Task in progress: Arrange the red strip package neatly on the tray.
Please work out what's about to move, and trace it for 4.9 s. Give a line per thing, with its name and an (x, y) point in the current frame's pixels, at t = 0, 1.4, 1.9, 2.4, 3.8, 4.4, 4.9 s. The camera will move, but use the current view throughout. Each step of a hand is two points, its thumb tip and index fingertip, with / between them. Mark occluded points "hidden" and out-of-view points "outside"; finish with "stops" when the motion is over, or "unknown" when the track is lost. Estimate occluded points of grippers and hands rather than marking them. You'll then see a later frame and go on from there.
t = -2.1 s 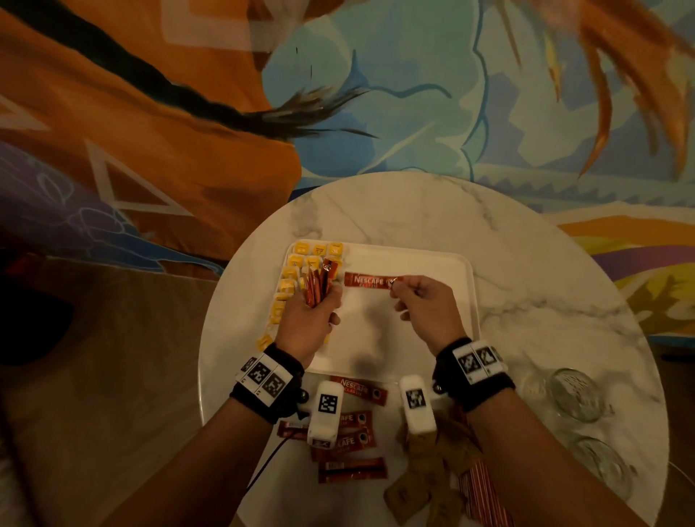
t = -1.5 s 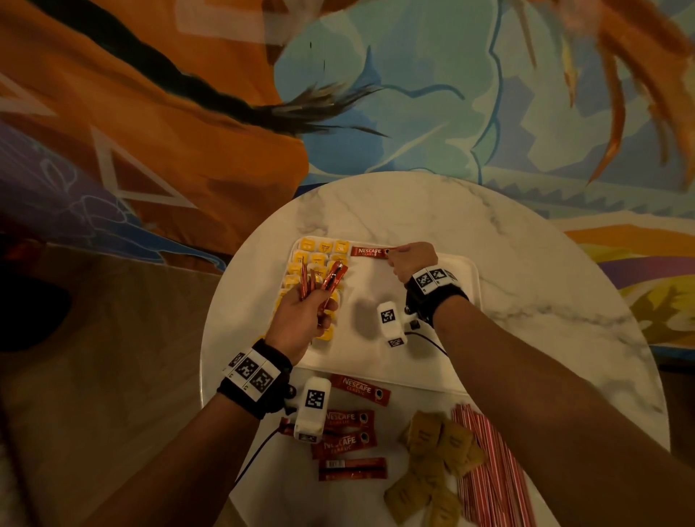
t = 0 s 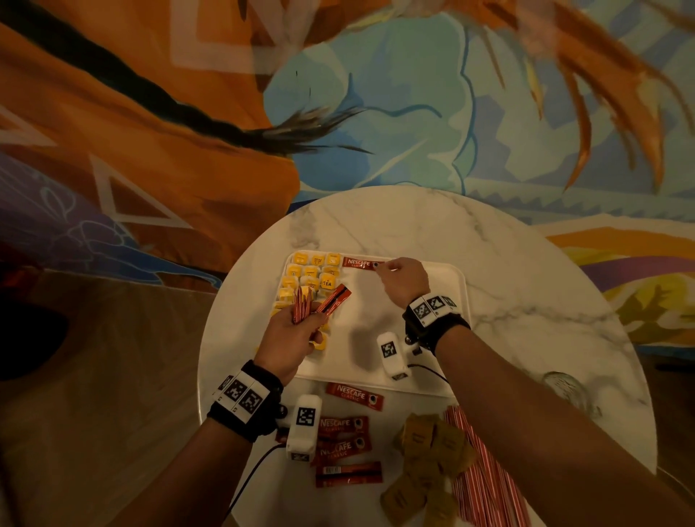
red Nescafe sachet: (335, 299) (368, 296) (360, 275) stops
red Nescafe sachet: hidden hidden hidden (328, 298) (352, 306) (368, 276) (361, 281)
bunch of red Nescafe sachets: (305, 303) (322, 299) (315, 296) (305, 300) (306, 298) (306, 307) (313, 311)
left hand: (322, 314)/(325, 310) (344, 303)/(346, 305) (329, 303)/(335, 300) (324, 315)/(327, 308) (332, 311)/(330, 304) (329, 316)/(330, 302) (326, 317)/(332, 309)
right hand: (379, 265)/(379, 276) (397, 299)/(391, 298) (375, 274)/(377, 278) (375, 269)/(383, 272) (370, 300)/(370, 292) (387, 275)/(388, 277) (375, 277)/(381, 278)

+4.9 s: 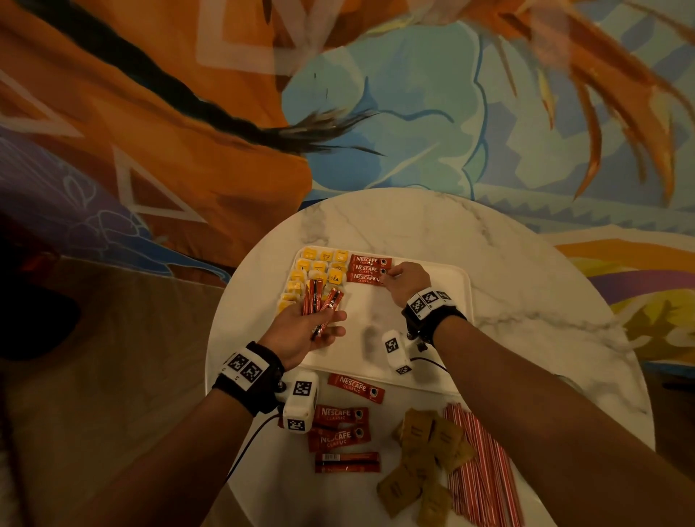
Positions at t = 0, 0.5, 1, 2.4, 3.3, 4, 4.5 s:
red Nescafe sachet: hidden (338, 306) (351, 313) (358, 316) (364, 287) stops
red Nescafe sachet: hidden hidden hidden hidden (332, 298) (348, 303) (354, 313)
right hand: (381, 275)/(387, 276) (377, 274)/(383, 281) (368, 304)/(364, 306) (380, 316)/(378, 315) (383, 285)/(391, 283) (370, 296)/(364, 292) (380, 313)/(377, 312)

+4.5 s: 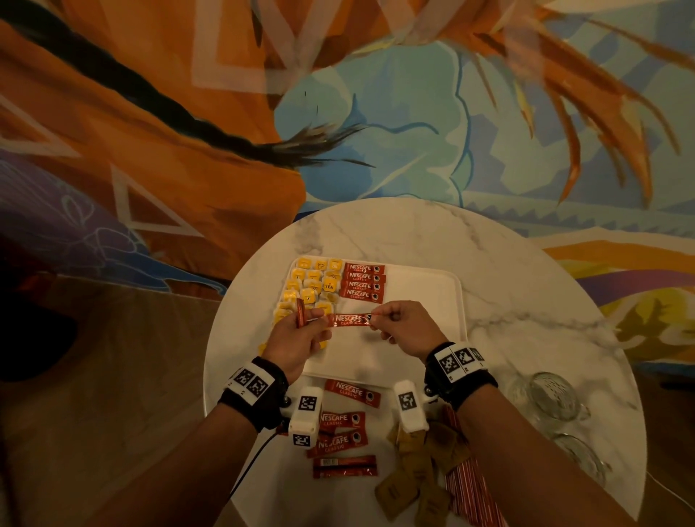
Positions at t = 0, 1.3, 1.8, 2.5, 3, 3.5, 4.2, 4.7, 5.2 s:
red Nescafe sachet: (350, 319) (359, 301) stops
red Nescafe sachet: (301, 312) (330, 335) (349, 335) (361, 317) (357, 308) stops
left hand: (327, 320)/(325, 314) (325, 336)/(334, 325) (337, 339)/(336, 330) (333, 318)/(334, 307) (345, 310)/(346, 304) (347, 300)/(347, 303) (346, 301)/(344, 304) (351, 339)/(351, 336) (315, 439)/(321, 402)
right hand: (375, 319)/(372, 318) (377, 301)/(381, 302) (364, 332)/(363, 334) (384, 310)/(381, 310) (375, 306)/(375, 306) (374, 308)/(372, 298) (372, 313)/(373, 306) (367, 336)/(367, 323) (352, 403)/(352, 399)

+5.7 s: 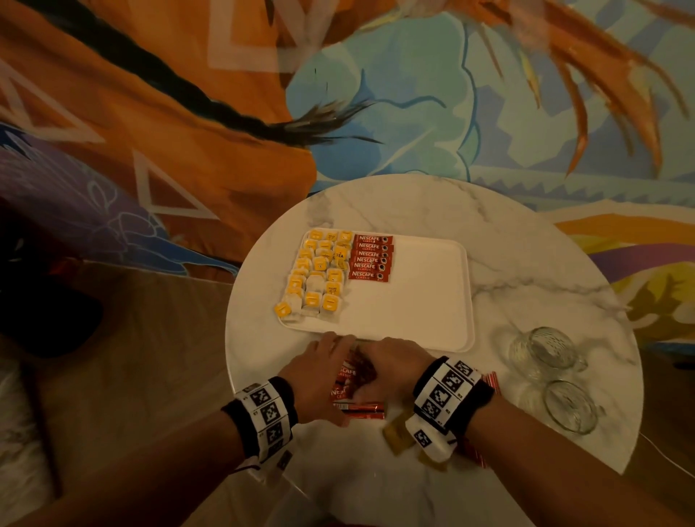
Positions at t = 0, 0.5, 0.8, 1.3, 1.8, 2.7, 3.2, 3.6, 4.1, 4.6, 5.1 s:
red Nescafe sachet: (353, 367) (360, 355) (364, 348) (371, 337) (381, 321) (342, 298) (327, 293) (335, 305) (355, 293) (367, 284) (368, 284)
red Nescafe sachet: (344, 380) hidden hidden hidden hidden hidden hidden hidden hidden hidden (322, 301)
red Nescafe sachet: (359, 410) (359, 410) (359, 410) (359, 410) (365, 389) (289, 331) (266, 315) (261, 315) (265, 316) (268, 325) (264, 325)
handful of red Nescafe sachets: (347, 379) (349, 381) (346, 376) (365, 344) (370, 327) (320, 296) (296, 290) (299, 288) (299, 289) (302, 305) (304, 299)
left hand: (350, 425)/(354, 348) (350, 395)/(352, 376) (349, 385)/(346, 372) (334, 376)/(346, 355) (358, 387)/(355, 381) (337, 295)/(344, 306) (310, 277)/(318, 296) (319, 291)/(322, 302) (320, 289)/(321, 300) (306, 308)/(322, 299) (315, 301)/(327, 301)
right hand: (353, 397)/(353, 362) (354, 389)/(355, 378) (356, 378)/(359, 378) (375, 355)/(383, 360) (377, 339)/(390, 350) (328, 311)/(338, 329) (337, 286)/(335, 307) (346, 298)/(340, 299) (381, 289)/(372, 290) (386, 281)/(384, 286) (382, 278)/(388, 282)

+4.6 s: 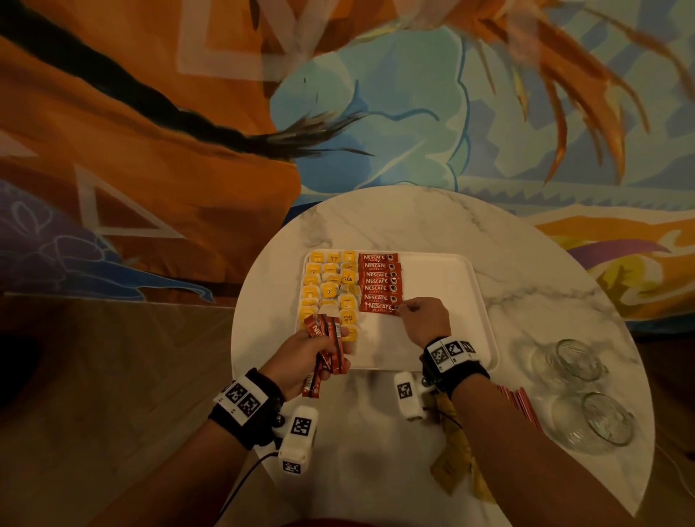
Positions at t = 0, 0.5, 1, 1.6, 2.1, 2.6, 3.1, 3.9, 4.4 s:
red Nescafe sachet: hidden (350, 337) (352, 343) (364, 339) (371, 366) (360, 336) (385, 321) (382, 319) (379, 318)
red Nescafe sachet: (314, 382) (313, 384) (316, 392) (314, 382) (324, 402) (319, 391) (323, 390) (314, 395) (315, 395)
handful of red Nescafe sachets: (327, 343) (329, 337) (333, 338) (321, 329) (351, 347) (326, 337) (334, 348) stops
left hand: (333, 346)/(348, 334) (343, 338)/(355, 336) (350, 333)/(359, 339) (342, 335)/(344, 330) (370, 357)/(370, 359) (348, 334)/(355, 329) (336, 344)/(351, 337) (344, 342)/(353, 340) (350, 345)/(354, 345)
right hand: (403, 304)/(400, 308) (400, 302)/(404, 304) (369, 322)/(363, 329) (385, 336)/(382, 330) (368, 334)/(368, 334) (385, 337)/(380, 338) (411, 319)/(406, 322) (406, 309)/(410, 309) (399, 312)/(400, 300)

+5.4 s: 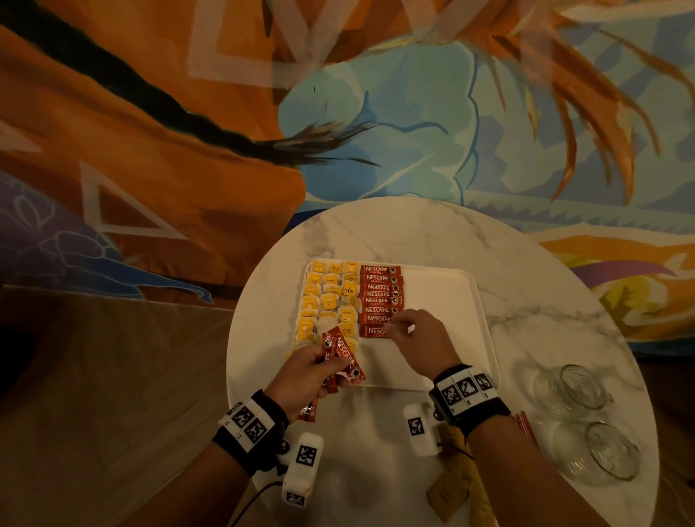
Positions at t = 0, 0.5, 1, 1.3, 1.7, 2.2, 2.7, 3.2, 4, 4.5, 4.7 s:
red Nescafe sachet: (345, 354) (358, 340) (379, 343) stops
red Nescafe sachet: hidden (336, 379) (339, 363) (344, 358) (354, 367) (355, 361) (379, 356) hidden hidden (381, 356) (381, 356)
red Nescafe sachet: (309, 409) (315, 404) (314, 404) (310, 406) (315, 413) (309, 413) (321, 402) (326, 406) (364, 364) (380, 371) (382, 367)
handful of red Nescafe sachets: (331, 364) (328, 380) hidden hidden hidden hidden hidden hidden hidden hidden hidden
left hand: (345, 357)/(351, 356) (344, 348)/(349, 347) (338, 356)/(347, 346) (341, 352)/(349, 350) (358, 357)/(364, 359) (353, 363)/(353, 358) (334, 338)/(358, 370) (337, 331)/(376, 378) (349, 365)/(352, 364) (350, 366)/(351, 361) (354, 371)/(355, 364)
right hand: (386, 324)/(390, 320) (380, 346)/(374, 345) (404, 344)/(403, 338) (400, 337)/(407, 335) (365, 350)/(365, 354) (382, 359)/(380, 373) (401, 356)/(401, 352) (347, 379)/(344, 385) (399, 356)/(391, 352) (406, 367)/(404, 364) (405, 369)/(408, 367)

